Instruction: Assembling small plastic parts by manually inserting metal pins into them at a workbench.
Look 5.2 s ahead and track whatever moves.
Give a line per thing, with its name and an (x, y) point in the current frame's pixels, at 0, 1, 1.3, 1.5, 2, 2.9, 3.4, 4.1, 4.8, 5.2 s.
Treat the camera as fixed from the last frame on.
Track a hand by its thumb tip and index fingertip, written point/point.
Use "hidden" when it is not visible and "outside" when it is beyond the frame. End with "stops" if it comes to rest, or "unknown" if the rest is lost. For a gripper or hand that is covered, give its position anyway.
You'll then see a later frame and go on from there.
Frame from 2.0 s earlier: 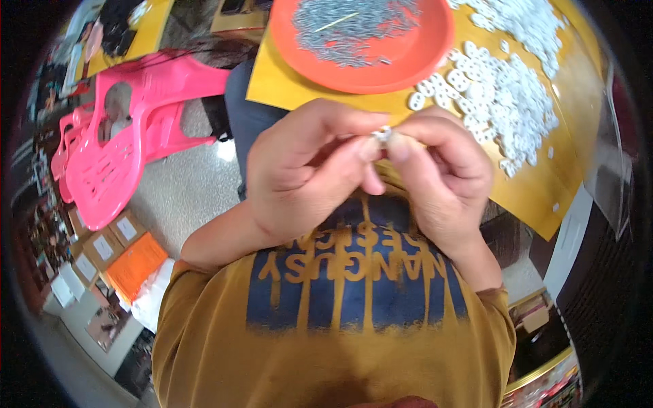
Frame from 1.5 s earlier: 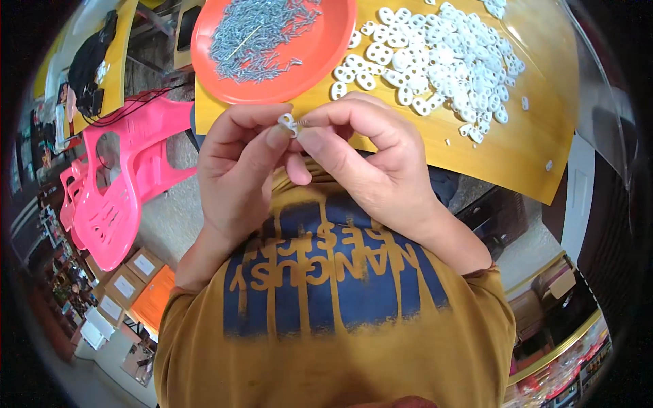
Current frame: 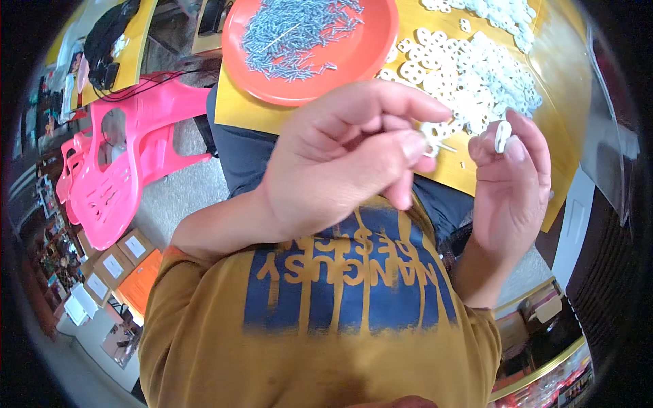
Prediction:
white plastic cord-lock insert: (430, 141) (427, 130) (429, 133) (428, 130) (428, 144) (432, 171) (428, 172) (424, 177) stops
small metal spring: (446, 148) (443, 131) hidden hidden hidden hidden hidden hidden hidden hidden
white oval cord-lock shell: (502, 137) (462, 132) (451, 134) (448, 134) (448, 139) (446, 162) (444, 167) (437, 165) (433, 167) (432, 170)
left hand: (409, 141)/(434, 115) (412, 131)/(431, 107) (414, 136)/(431, 110) (415, 141)/(430, 110) (420, 149)/(428, 115) (417, 183)/(438, 135) (418, 187)/(441, 138) (402, 189)/(433, 136) (402, 191)/(424, 145) (408, 189)/(426, 149)
right hand: (516, 142)/(510, 111) (479, 145)/(473, 107) (459, 153)/(465, 116) (455, 153)/(461, 115) (463, 154)/(453, 117) (438, 194)/(451, 146) (441, 190)/(452, 155) (431, 198)/(444, 151) (425, 201)/(434, 151) (427, 197)/(433, 153)

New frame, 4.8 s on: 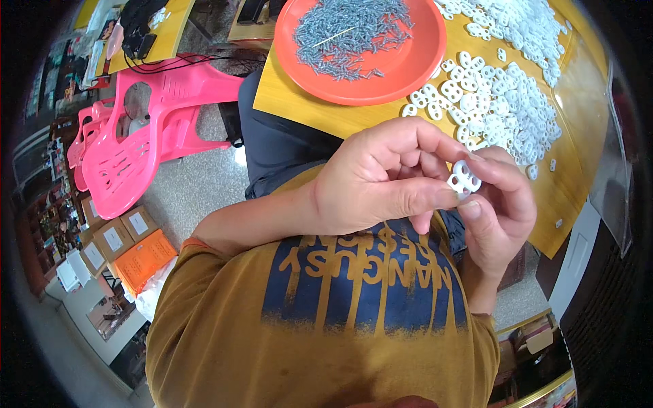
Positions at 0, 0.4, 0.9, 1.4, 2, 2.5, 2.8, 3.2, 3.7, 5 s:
white plastic cord-lock insert: (457, 185) (460, 185) (464, 193) (468, 196) (469, 184) hidden hidden hidden hidden hidden
white oval cord-lock shell: (467, 175) (468, 177) (471, 185) (474, 190) (471, 175) (465, 166) (443, 143) hidden hidden hidden
pile of white oval plastic shells: (500, 106) (500, 106) (500, 106) (500, 106) (500, 106) (500, 106) (500, 106) (500, 106) (500, 106) (537, 150)
left hand: (438, 193)/(461, 155) (445, 191)/(464, 158) (445, 197)/(459, 159) (449, 207)/(459, 174) (448, 187)/(459, 157) (446, 172)/(456, 156) (428, 131)/(437, 122) unknown
right hand: (457, 206)/(471, 161) (460, 202)/(470, 162) (476, 213)/(477, 161) (483, 232)/(479, 172) (486, 208)/(478, 158) (472, 189)/(471, 154) (468, 180)/(471, 154) (494, 191)/(496, 179) (541, 181)/(564, 180) (541, 143)/(564, 133)

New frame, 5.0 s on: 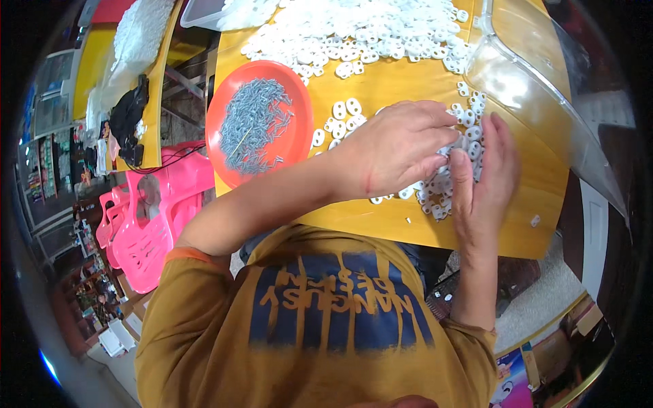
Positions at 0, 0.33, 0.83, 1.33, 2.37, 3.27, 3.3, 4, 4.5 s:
pile of white oval plastic shells: (441, 168) (413, 155) (421, 154) (419, 158) (431, 161) stops
left hand: (440, 162)/(456, 135) (392, 147)/(386, 104) (403, 171)/(399, 119) (344, 87)/(345, 76) (400, 123)/(397, 115) (358, 132)/(358, 122) (349, 143)/(350, 132) (303, 246)/(309, 240) (299, 240)/(306, 234)
right hand: (459, 151)/(489, 121) (435, 147)/(464, 106) (431, 151)/(452, 107) (501, 148)/(500, 133) (537, 146)/(527, 133) (534, 141)/(524, 131) (535, 141)/(525, 133) (289, 137)/(280, 129) (285, 141)/(284, 133)

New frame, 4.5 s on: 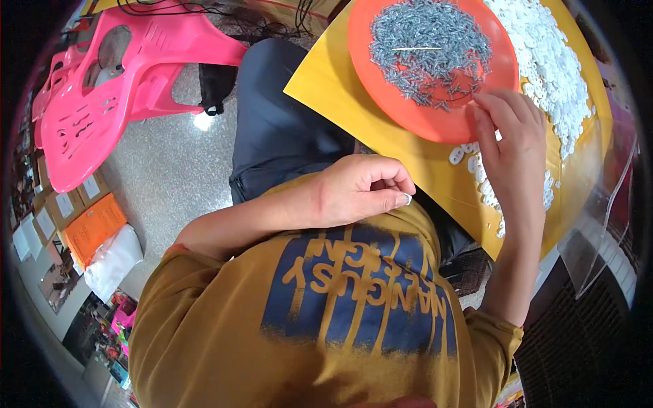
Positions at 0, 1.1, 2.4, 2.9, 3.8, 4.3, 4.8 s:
white plastic cord-lock insert: (408, 199) (407, 198) (475, 197) (477, 206) (495, 210) stops
small metal spring: hidden hidden (475, 194) (478, 209) (498, 216) (495, 213) (492, 209)
left hand: (402, 200)/(406, 195) (402, 200)/(404, 196) (467, 205)/(469, 198) (471, 209)/(474, 203) (480, 218)/(502, 198) (482, 211)/(494, 196) (480, 215)/(492, 198)
right hand: (486, 109)/(488, 100) (469, 104)/(476, 100) (485, 198)/(496, 200) (472, 212)/(488, 204) (505, 225)/(503, 210) (502, 219)/(498, 207) (489, 215)/(499, 206)

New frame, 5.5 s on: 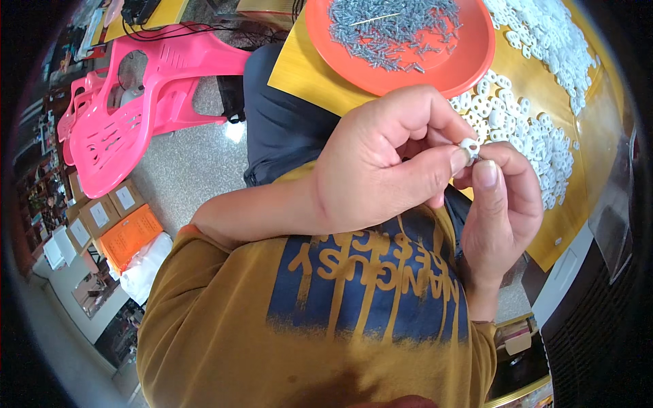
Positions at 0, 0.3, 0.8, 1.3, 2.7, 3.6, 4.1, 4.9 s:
white plastic cord-lock insert: (469, 151) (470, 154) (473, 166) (466, 156) (457, 152) (457, 147) (501, 159) (507, 172)
small metal spring: (477, 158) (480, 161) (477, 162) (475, 163) (466, 159) (466, 155) (512, 171) (518, 183)
white oval cord-lock shell: hidden hidden hidden hidden (517, 169) (525, 152) (535, 185) (508, 167)
left hand: (457, 157)/(466, 143) (457, 159)/(465, 146) (451, 174)/(475, 154) (453, 160)/(461, 146) (450, 155)/(457, 145) (448, 145)/(457, 139) (490, 152)/(501, 145) (499, 168)/(512, 151)
right hand: (484, 167)/(478, 155) (478, 171)/(479, 158) (477, 173)/(475, 169) (475, 168)/(479, 157) (517, 181)/(527, 172) (528, 165)/(535, 160) (534, 196)/(537, 181) (496, 184)/(521, 174)

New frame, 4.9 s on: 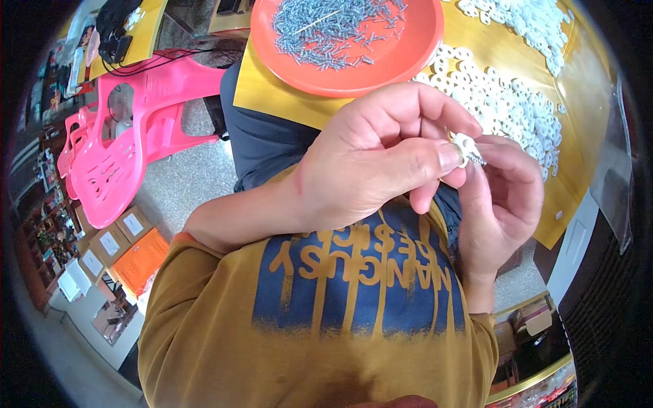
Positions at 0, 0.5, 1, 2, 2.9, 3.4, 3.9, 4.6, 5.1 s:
white plastic cord-lock insert: (461, 151) (457, 145) (450, 142) (450, 149) (454, 153) (459, 166) (458, 176) stops
small metal spring: (477, 160) (475, 150) (465, 150) (464, 156) (462, 157) (467, 166) hidden hidden hidden
white oval cord-lock shell: (469, 145) (464, 141) (479, 146) (481, 158) (472, 158) (478, 165) (477, 175) (474, 168) (473, 169)
left hand: (448, 148)/(467, 126) (446, 138)/(461, 122) (438, 144)/(452, 124) (437, 153)/(452, 132) (441, 154)/(455, 135) (445, 174)/(460, 148) (445, 189)/(456, 153) stops
right hand: (460, 166)/(485, 150) (474, 167)/(478, 138) (487, 163)/(478, 118) (464, 178)/(486, 127) (456, 175)/(482, 129) (472, 183)/(484, 131) (481, 198)/(483, 140) (475, 186)/(477, 128) (481, 189)/(485, 147)

